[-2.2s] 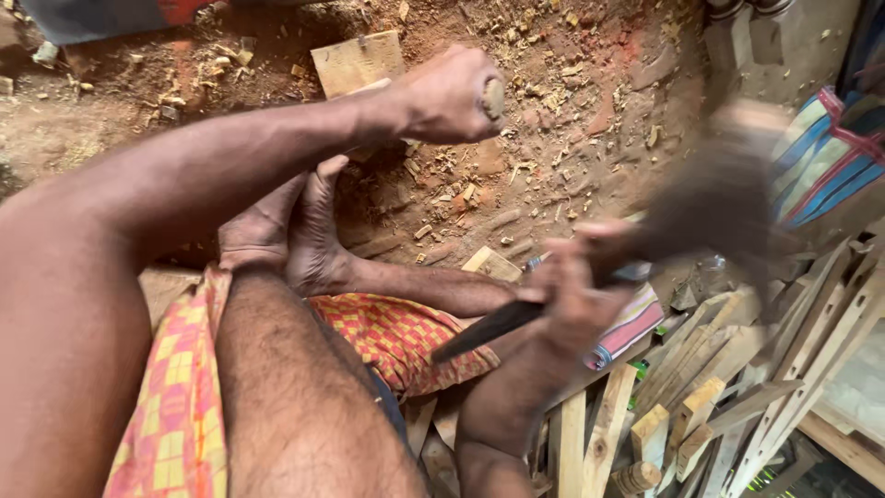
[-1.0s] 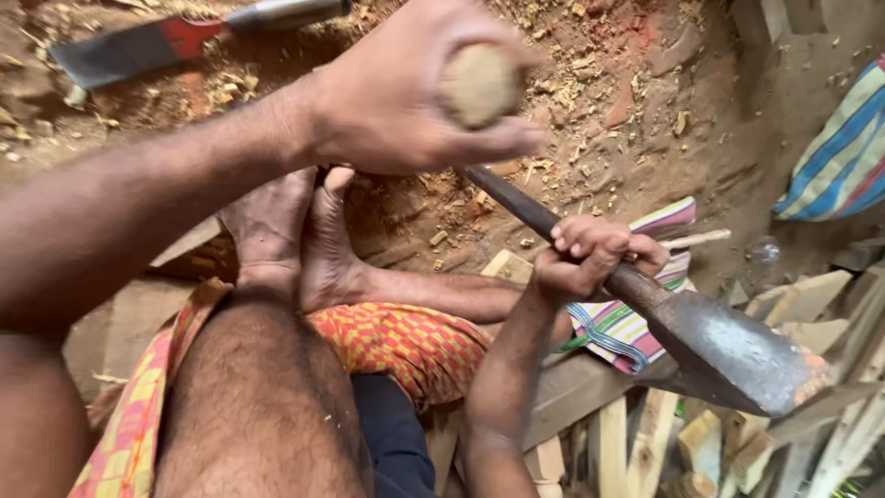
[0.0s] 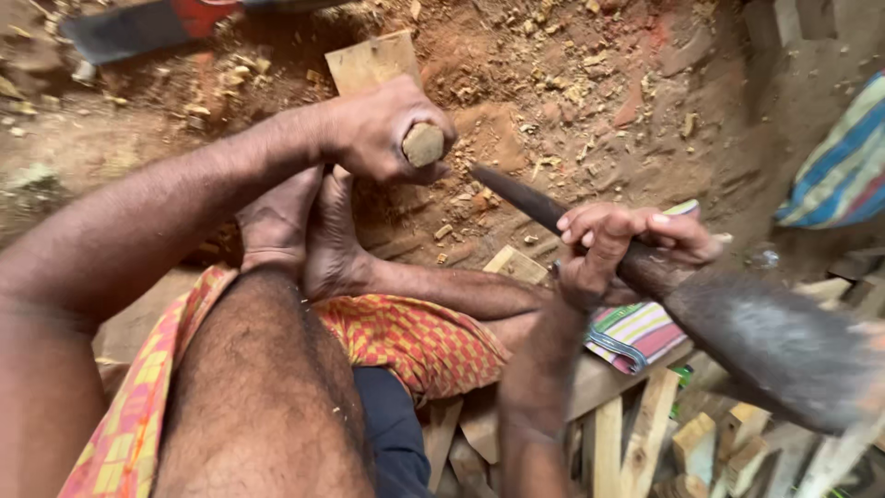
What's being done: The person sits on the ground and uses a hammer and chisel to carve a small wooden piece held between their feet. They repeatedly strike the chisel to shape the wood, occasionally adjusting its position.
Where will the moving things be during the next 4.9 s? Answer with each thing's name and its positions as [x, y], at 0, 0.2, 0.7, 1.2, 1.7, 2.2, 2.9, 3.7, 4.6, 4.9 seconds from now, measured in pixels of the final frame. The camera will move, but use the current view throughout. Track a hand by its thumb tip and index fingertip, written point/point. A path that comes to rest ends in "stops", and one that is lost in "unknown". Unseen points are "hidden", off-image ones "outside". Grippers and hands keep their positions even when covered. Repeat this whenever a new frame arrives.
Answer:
iron adze hammer with dark wooden handle: [698, 297] [497, 164] [613, 262] [605, 283] [620, 282] [642, 305] [654, 317] [713, 243] [586, 180] [683, 257]
narrow chisel with wooden handle: [419, 142] [387, 150] [300, 171] [293, 176] [338, 168] [272, 49] [420, 106] [436, 116] [355, 186] [462, 92]
left hand: [436, 170]/[426, 159] [408, 172]/[416, 152] [317, 228]/[316, 215] [331, 202]/[316, 195] [381, 255]/[353, 196] [365, 102]/[342, 86] [461, 136]/[431, 125] [450, 151]/[440, 138] [441, 204]/[416, 202] [504, 93]/[478, 101]
right hand: [590, 225]/[621, 224] [474, 204]/[484, 179] [527, 191]/[562, 200] [534, 212]/[566, 220] [554, 218]/[579, 224] [579, 235]/[603, 246] [595, 244]/[613, 256] [541, 210]/[566, 205] [510, 228]/[533, 219] [577, 193]/[616, 204]

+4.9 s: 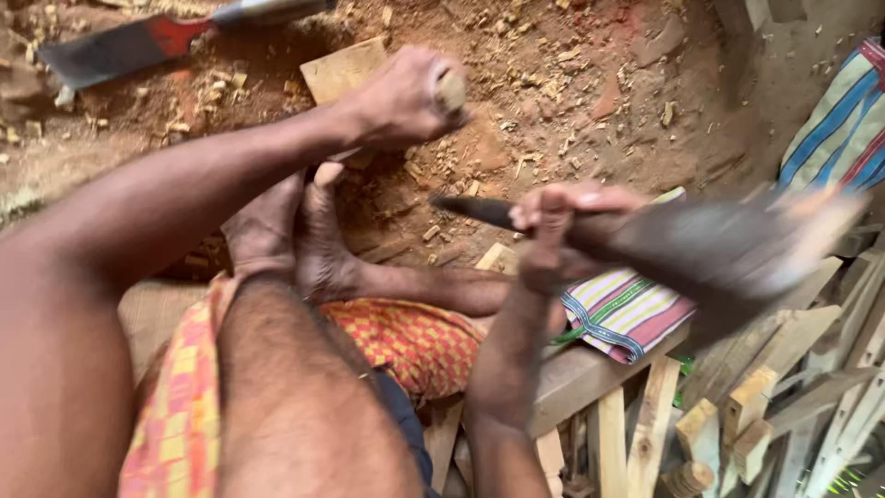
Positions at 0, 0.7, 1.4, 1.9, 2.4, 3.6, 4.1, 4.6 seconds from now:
iron adze hammer with dark wooden handle: [657, 242] [613, 274] [623, 273] [620, 248] [512, 199] [561, 274] [545, 281] [568, 327]
narrow chisel with wooden handle: [440, 94] [453, 68] [365, 83] [399, 131] [359, 138] [259, 165] [271, 107] [412, 44]
left hand: [480, 93]/[455, 102] [455, 77]/[448, 103] [415, 119]/[386, 113] [425, 161]/[400, 150] [414, 179]/[412, 156] [253, 172]/[225, 133] [264, 134]/[266, 111] [350, 76]/outside
right hand: [552, 186]/[590, 194] [552, 214]/[574, 223] [559, 217]/[580, 227] [542, 202]/[570, 207] [461, 196]/[471, 182] [494, 217]/[524, 224] [477, 208]/[506, 218] [512, 270]/[536, 270]

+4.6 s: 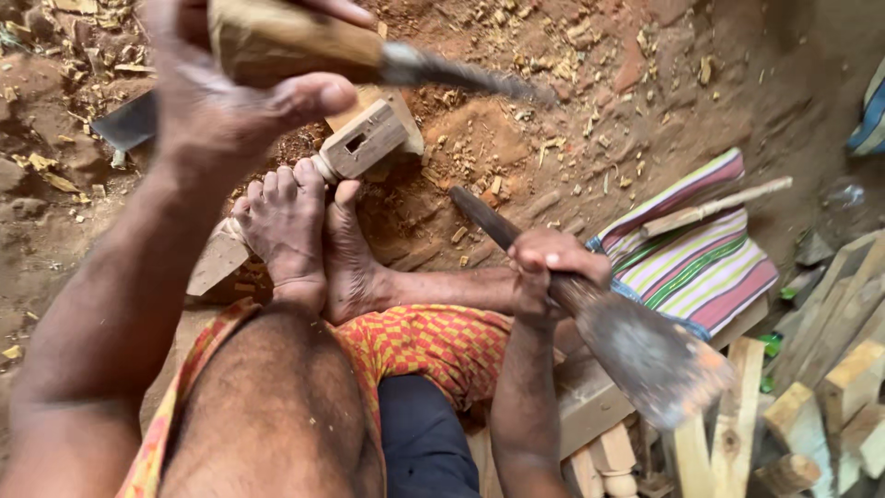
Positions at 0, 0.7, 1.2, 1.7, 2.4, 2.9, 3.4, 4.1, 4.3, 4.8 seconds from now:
iron adze hammer with dark wooden handle: [602, 318] [671, 307] [611, 203] [488, 149] [573, 252] [640, 320] [660, 297] [785, 264] [579, 139] [573, 128]
narrow chisel with wooden handle: [380, 58] [416, 86] [400, 135] [398, 118] [451, 75] [397, 76] [432, 112] [471, 110] [469, 104] [458, 103]
left hand: [324, 101]/[315, 13] [473, 118]/[430, 102] [433, 155]/[419, 136] [428, 147]/[429, 134] [479, 86]/[454, 101] [455, 116]/[419, 106] [475, 136]/[437, 128] [475, 130]/[462, 129] [477, 123]/[472, 112] [473, 125]/[467, 115]
right hand: [534, 265]/[561, 262] [600, 256]/[621, 257] [539, 228]/[579, 197] [437, 187]/[470, 147] [503, 201]/[529, 200] [580, 263]/[592, 256] [594, 232]/[608, 235] [691, 201]/[727, 202] [494, 174]/[526, 148] [501, 182]/[522, 191]

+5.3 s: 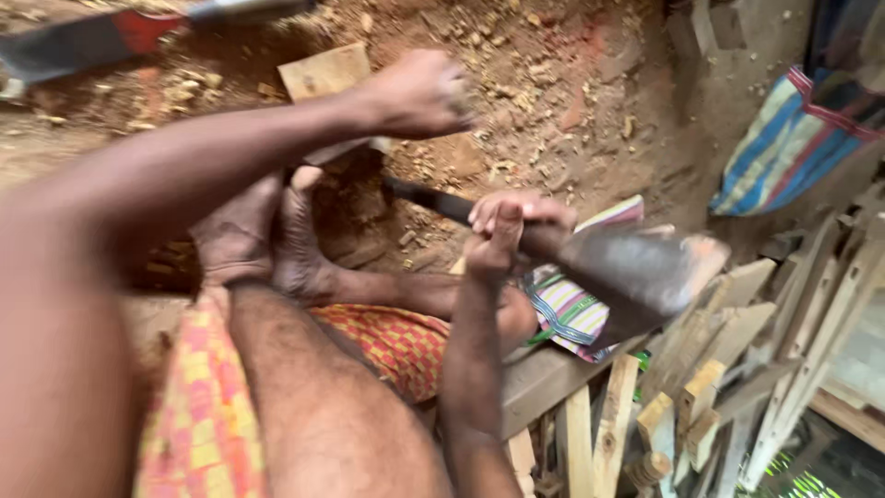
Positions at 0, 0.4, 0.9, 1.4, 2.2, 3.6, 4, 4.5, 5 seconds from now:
iron adze hammer with dark wooden handle: [581, 256] [585, 271] [545, 279] [541, 242] [529, 262] [501, 261] [501, 259] [504, 264] [510, 275]
narrow chisel with wooden handle: [445, 97] [434, 73] [178, 130] [187, 100] [194, 74] [218, 73] [216, 85] [219, 76] [222, 83]
left hand: [467, 109]/[442, 115] [481, 116]/[436, 101] [285, 154]/[247, 137] [304, 140]/[256, 119] [301, 150]/[276, 108] [292, 101]/[287, 98] [293, 96]/[287, 104] [292, 106]/[286, 103] [295, 113]/[287, 105]
right hand: [519, 205]/[545, 210] [529, 223]/[546, 227] [496, 231]/[513, 233] [485, 194]/[502, 199] [486, 218]/[501, 222] [449, 211]/[468, 215] [454, 211]/[473, 215] [458, 219]/[475, 221] [466, 228]/[482, 227]

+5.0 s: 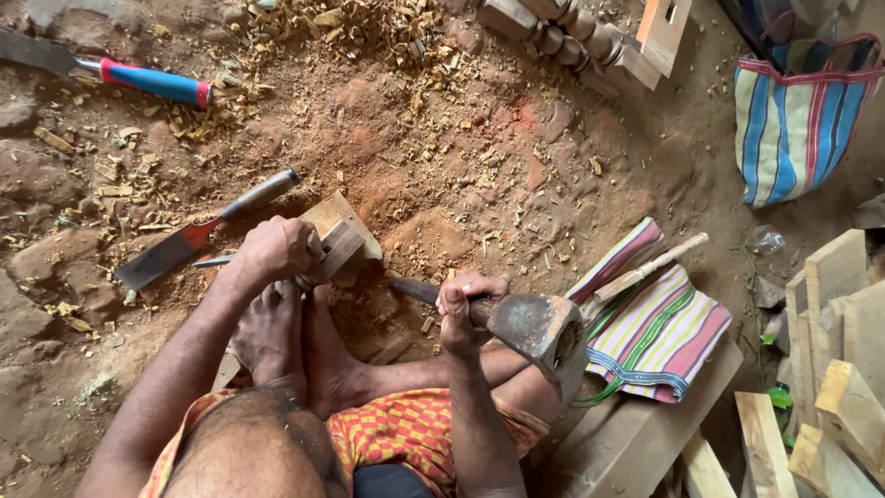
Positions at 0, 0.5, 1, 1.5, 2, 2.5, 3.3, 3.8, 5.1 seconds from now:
iron adze hammer with dark wooden handle: [509, 321] [516, 323] [520, 315] [508, 330] [505, 331] [499, 334] [498, 330] [482, 333] [498, 334]
right hand: [451, 292]/[470, 288] [461, 294]/[477, 291] [462, 288]/[478, 285] [451, 299]/[467, 294] [447, 297]/[466, 293] [439, 300]/[461, 294] [436, 296]/[459, 291] [426, 295]/[449, 294] [440, 302]/[461, 295]

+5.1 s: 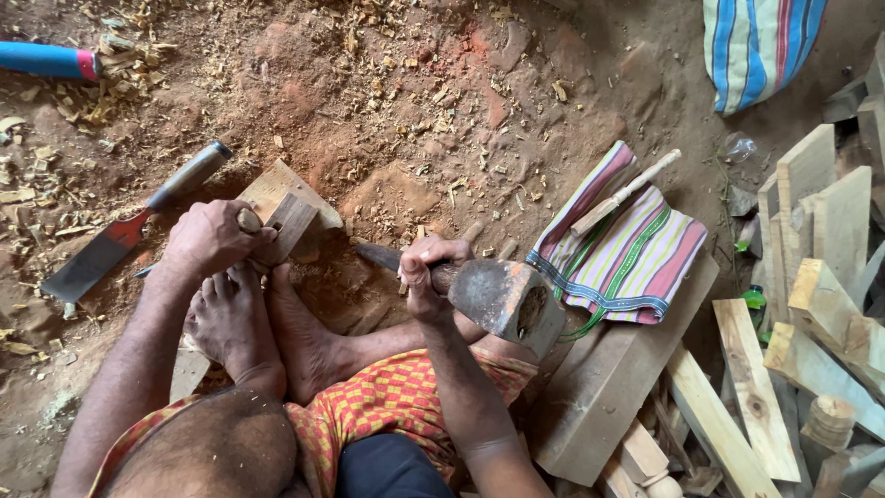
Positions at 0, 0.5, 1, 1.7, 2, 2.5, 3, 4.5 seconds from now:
iron adze hammer with dark wooden handle: [473, 288] [478, 282] [481, 286] [481, 286] [479, 278] [529, 281] [532, 277] [371, 179]
narrow chisel with wooden handle: [207, 241] [207, 241] [206, 244] [208, 248] [211, 247] [288, 195] [330, 169] hidden
left hand: [275, 236]/[252, 229] [276, 236]/[255, 222] [279, 236]/[257, 225] [270, 241]/[263, 231] [270, 243]/[264, 232] [321, 223]/[308, 182] [378, 184]/[344, 182] [361, 228]/[348, 218]
right hand: [409, 264]/[431, 253] [416, 258]/[436, 250] [422, 262]/[439, 255] [419, 262]/[437, 254] [418, 257]/[435, 250] [460, 258]/[480, 249] [458, 248]/[478, 241] [387, 234]/[387, 205]

